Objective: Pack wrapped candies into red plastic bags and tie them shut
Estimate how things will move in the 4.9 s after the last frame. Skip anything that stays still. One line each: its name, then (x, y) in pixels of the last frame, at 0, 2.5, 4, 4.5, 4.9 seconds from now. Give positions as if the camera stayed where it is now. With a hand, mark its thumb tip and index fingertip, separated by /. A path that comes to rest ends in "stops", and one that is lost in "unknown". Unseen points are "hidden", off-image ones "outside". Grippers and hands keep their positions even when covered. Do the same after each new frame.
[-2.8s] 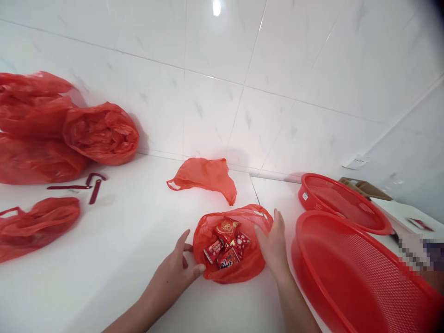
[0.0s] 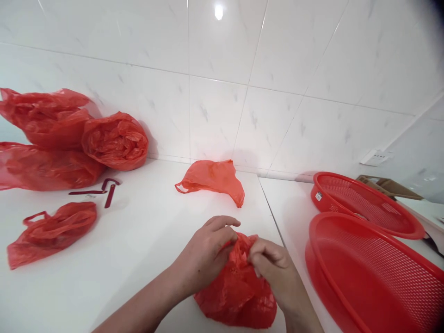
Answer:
red plastic bag filled with candies: (236, 289) (83, 222) stops
red plastic bag with handles: (213, 179) (213, 179) (238, 213) (243, 218) (248, 219)
left hand: (222, 245)/(234, 252) (176, 221)/(174, 200) (217, 236)/(214, 222) (208, 225)/(209, 229) (207, 221)/(206, 210)
right hand: (253, 251)/(253, 263) (220, 286)/(217, 269) unknown

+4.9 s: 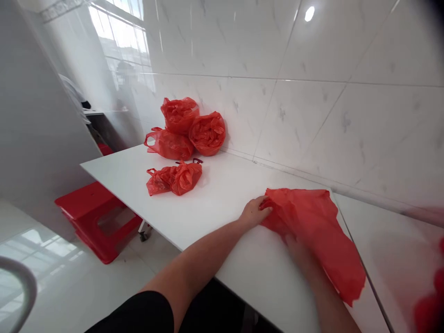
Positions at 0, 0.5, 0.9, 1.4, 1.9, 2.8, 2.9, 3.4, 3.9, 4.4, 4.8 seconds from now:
red plastic bag with handles: (316, 227) (285, 207) (263, 168) stops
torn red plastic bag: hidden (288, 243) (289, 257) (292, 268) (293, 272) (281, 245) (283, 243) (284, 212) (293, 212) (295, 205) (314, 210)
left hand: (271, 208)/(270, 199) (268, 218)/(255, 195) (243, 234)/(243, 215) (231, 250)/(231, 239) (276, 318)/(271, 280) (271, 239)/(278, 225) (273, 224)/(279, 216) (270, 190)/(266, 186) (261, 195)/(264, 195) (284, 215)/(278, 212) (281, 201)/(279, 211)

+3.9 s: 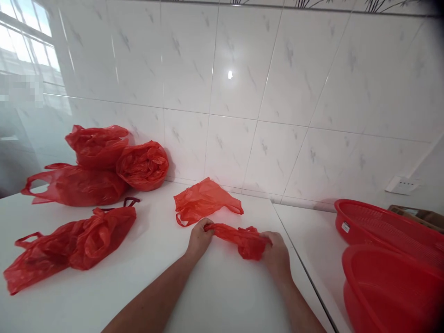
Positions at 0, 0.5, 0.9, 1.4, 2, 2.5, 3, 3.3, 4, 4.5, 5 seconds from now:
torn red plastic bag: (244, 240) (244, 233) (260, 234) (237, 257) (248, 259) (251, 247) (260, 249) (263, 254) (245, 289) (252, 266) (263, 259)
left hand: (212, 230)/(215, 228) (235, 249)/(230, 247) (230, 234)/(230, 246) (234, 242)/(233, 228) (238, 251)/(237, 234) (207, 218)/(209, 217) (192, 217)/(193, 212) (189, 215)/(190, 211) (238, 258)/(241, 240) (214, 246)/(220, 236) (188, 233)/(189, 226)
right hand: (268, 245)/(259, 234) (251, 236)/(248, 242) (265, 239)/(266, 232) (249, 252)/(246, 244) (265, 237)/(260, 241) (272, 235)/(272, 242) (284, 236)/(282, 240) (283, 237)/(282, 241) (243, 245)/(240, 234) (263, 242)/(260, 242) (275, 241)/(274, 242)

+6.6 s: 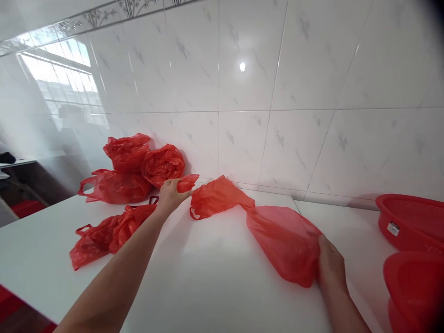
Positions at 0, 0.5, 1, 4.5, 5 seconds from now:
red plastic bag with handles: (219, 197) (219, 197) (219, 197) (257, 278) (257, 273)
torn red plastic bag: (287, 242) (278, 246) (226, 229) (175, 191) (175, 191)
torn-off red bag handles: (187, 183) (182, 196) (182, 196) hidden hidden
red plastic colander basket: (416, 294) (416, 294) (416, 294) (416, 294) (389, 267)
left hand: (191, 192)/(185, 184) (267, 267)/(255, 218) (216, 220)/(227, 203) (240, 261)/(251, 247) (232, 286)/(245, 263)
right hand: (315, 236)/(310, 234) (300, 233)/(292, 233) (267, 242)/(258, 243) outside unknown

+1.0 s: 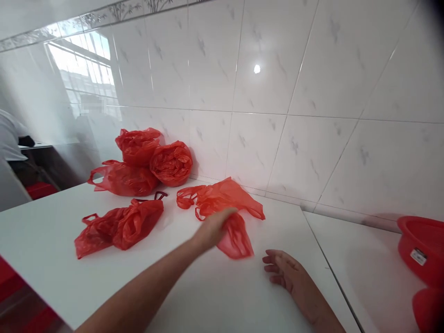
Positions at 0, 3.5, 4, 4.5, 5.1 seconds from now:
red plastic bag with handles: (230, 196) (262, 289) (259, 285) (261, 289) (265, 310)
torn red plastic bag: (234, 236) (184, 190) stops
red plastic colander basket: (430, 312) (430, 312) (417, 296) (404, 279) (220, 194)
left hand: (222, 223)/(235, 208) (246, 272)/(259, 259) (236, 297)/(252, 275) (229, 273)/(235, 240) (222, 306)/(246, 273)
right hand: (276, 255)/(265, 253) outside unknown

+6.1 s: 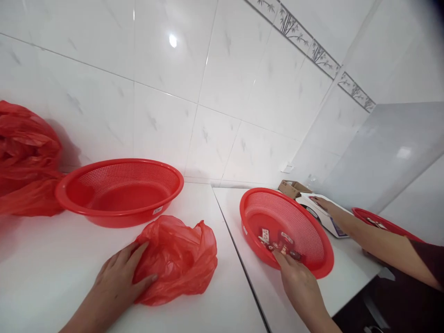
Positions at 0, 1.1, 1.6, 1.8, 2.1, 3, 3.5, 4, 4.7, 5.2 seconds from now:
red plastic bag with handles: (175, 259) (174, 260) (176, 260) (176, 261) (182, 262) (182, 258) (181, 257) (182, 256) stops
red plastic colander basket: (286, 231) (259, 249) stops
handful of red wrapped candies: (283, 246) (282, 269) hidden hidden hidden (179, 249) stops
single red wrapped candy: hidden hidden hidden hidden (246, 235) (246, 235) (246, 235) (249, 208) (196, 254) (196, 254)
left hand: (149, 268)/(147, 243) (143, 256)/(135, 237) (146, 254)/(139, 230) (141, 253)/(137, 230) (157, 254)/(152, 225) (145, 244)/(144, 243) (148, 241)/(147, 242) (144, 241)/(143, 242) (136, 242)/(140, 244) (106, 234)/(65, 222)
right hand: (292, 269)/(274, 253) (272, 262)/(273, 251) unknown

